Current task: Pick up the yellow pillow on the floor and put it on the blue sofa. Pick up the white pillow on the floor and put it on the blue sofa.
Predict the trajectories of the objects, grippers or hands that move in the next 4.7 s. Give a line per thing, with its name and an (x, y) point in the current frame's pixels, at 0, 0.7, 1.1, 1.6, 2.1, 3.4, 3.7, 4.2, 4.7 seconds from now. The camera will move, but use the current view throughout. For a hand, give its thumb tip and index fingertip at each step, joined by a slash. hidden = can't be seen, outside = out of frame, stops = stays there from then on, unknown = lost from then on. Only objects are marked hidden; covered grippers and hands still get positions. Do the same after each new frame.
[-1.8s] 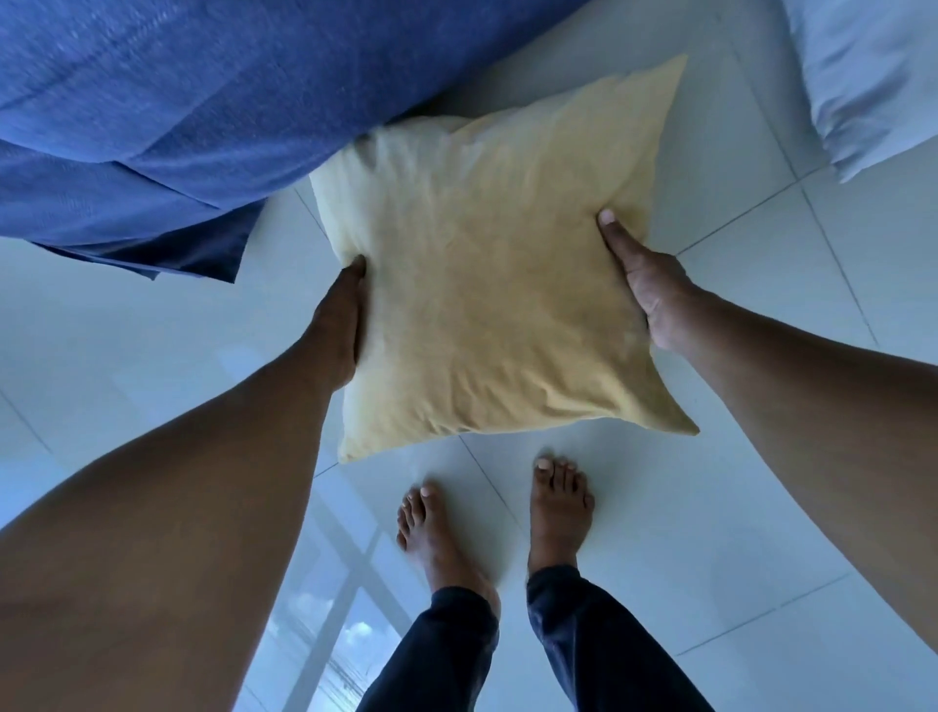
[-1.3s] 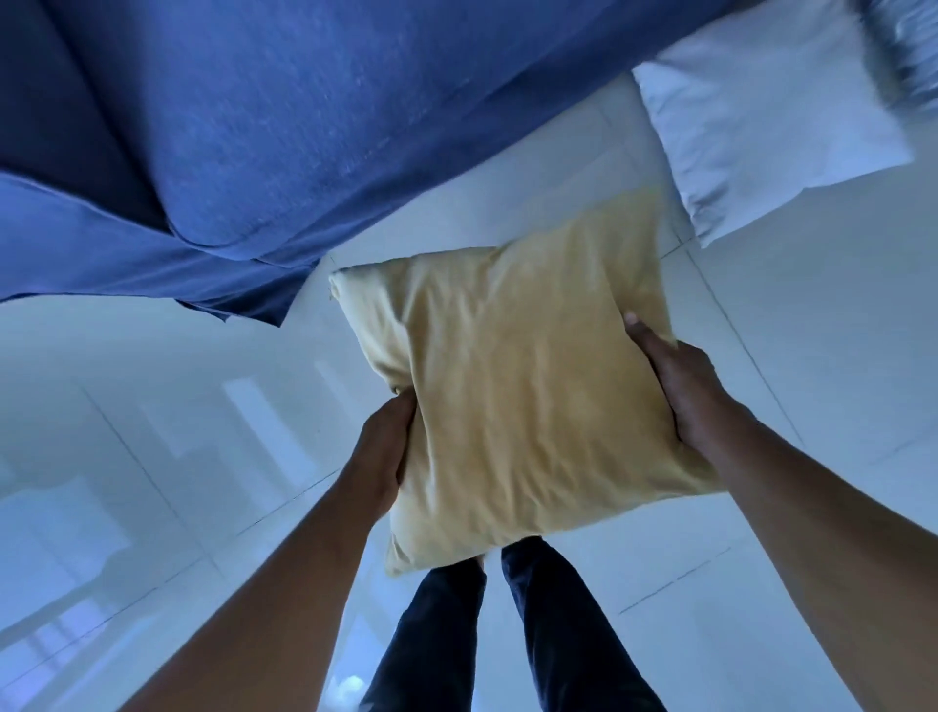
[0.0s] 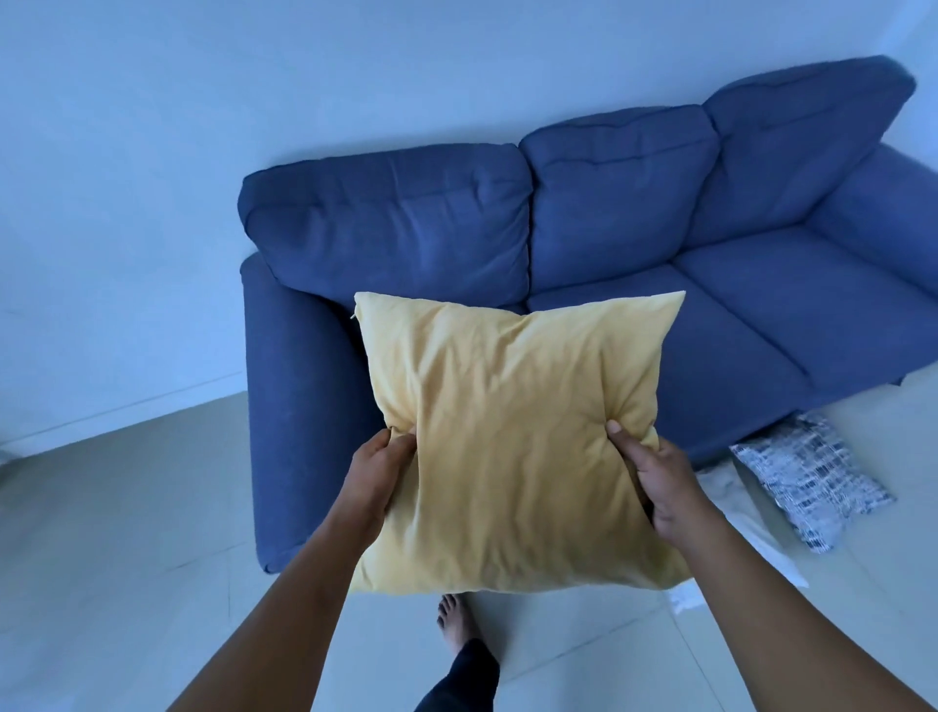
yellow pillow: (516, 448) (470, 339) (443, 319) (442, 331) (436, 318) (440, 334) (415, 325) stops
left hand: (421, 431)/(429, 432) (406, 320)/(398, 316) (397, 301)/(390, 293) (392, 312)/(382, 302) (351, 240)/(342, 242) (331, 252)/(330, 257) (395, 284)/(399, 289) (569, 260)/(569, 262) (758, 384)/(741, 358)
right hand: (601, 414)/(600, 425) (533, 296)/(532, 288) (501, 272)/(498, 261) (486, 290)/(489, 279) (498, 204)/(501, 204) (508, 212)/(508, 216) (530, 223)/(530, 231) (638, 287)/(657, 287) (806, 434)/(838, 443)

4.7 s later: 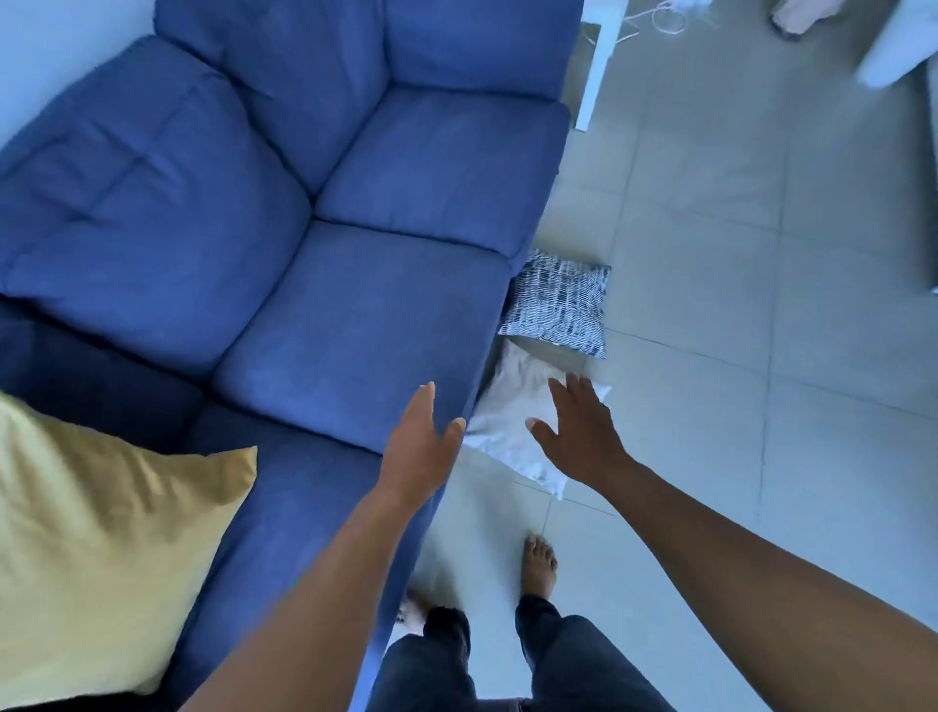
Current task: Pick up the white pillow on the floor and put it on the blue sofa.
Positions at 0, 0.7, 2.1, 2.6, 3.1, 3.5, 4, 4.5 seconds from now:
white pillow: (520, 415) (520, 415) (552, 405) (590, 359) (595, 298) (534, 262) (400, 221) (314, 251)
left hand: (457, 416)/(427, 382) (535, 354)/(515, 334) (533, 366)/(524, 372) (555, 324)/(550, 322) (541, 251)/(529, 253) (439, 221)/(432, 225) (277, 214)/(278, 225) (204, 246)/(206, 254)
right hand: (528, 415)/(556, 383) (619, 373)/(649, 358) (591, 382)/(596, 392) (648, 328)/(652, 337) (696, 244)/(702, 247) (620, 176)/(628, 175) (438, 109)/(443, 105) (314, 108)/(311, 103)

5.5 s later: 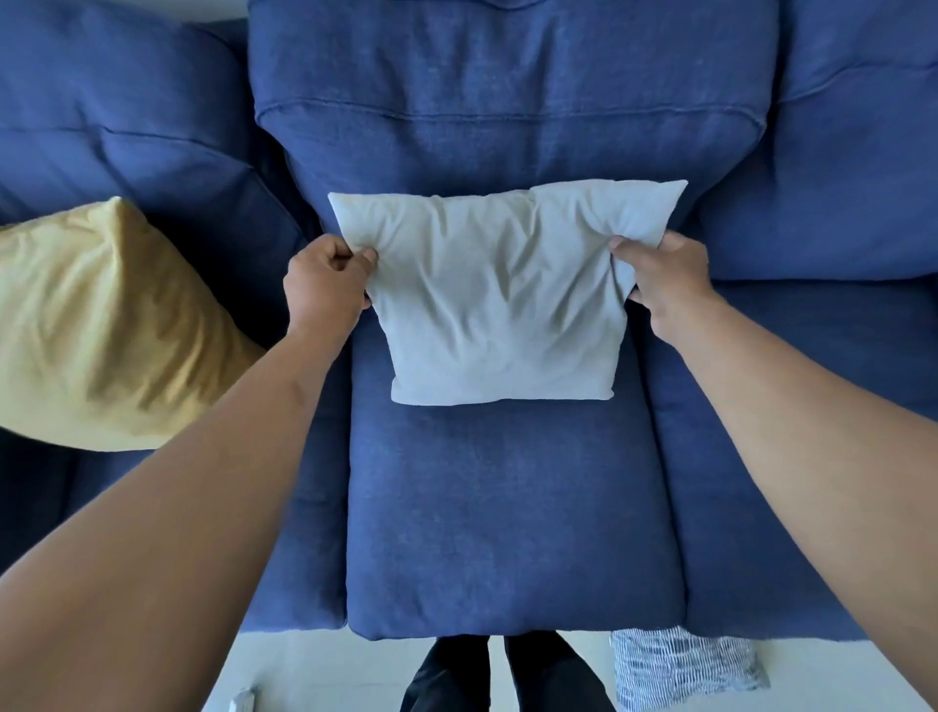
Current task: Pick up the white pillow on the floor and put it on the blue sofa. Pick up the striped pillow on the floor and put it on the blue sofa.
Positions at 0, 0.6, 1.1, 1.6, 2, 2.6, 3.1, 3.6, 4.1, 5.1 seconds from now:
striped pillow: (684, 665) (684, 665) (684, 665) (684, 665) (684, 665) (684, 665) (680, 619) outside outside outside
left hand: (368, 255)/(364, 268) (371, 267)/(368, 274) (577, 408)/(566, 365) outside outside (768, 660)/(754, 620) (714, 567)/(673, 539) (801, 693)/(789, 679) outside outside
right hand: (610, 243)/(615, 237) (639, 247)/(645, 248) (754, 461)/(759, 449) outside outside outside (752, 684)/(719, 685) outside outside outside

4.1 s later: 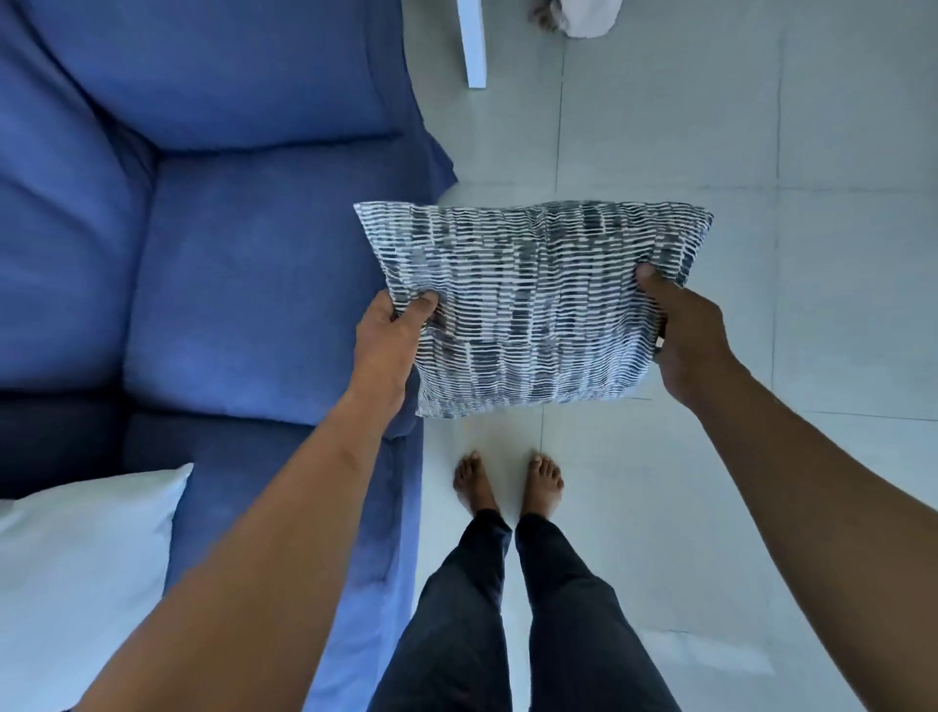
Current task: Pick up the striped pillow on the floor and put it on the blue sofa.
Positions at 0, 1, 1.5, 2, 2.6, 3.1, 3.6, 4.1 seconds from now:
striped pillow: (533, 305) (174, 170) outside outside outside outside outside outside
left hand: (432, 292)/(431, 286) (16, 254)/(18, 251) outside outside outside outside outside outside
right hand: (635, 273)/(629, 272) (258, 16)/outside outside outside outside outside outside outside

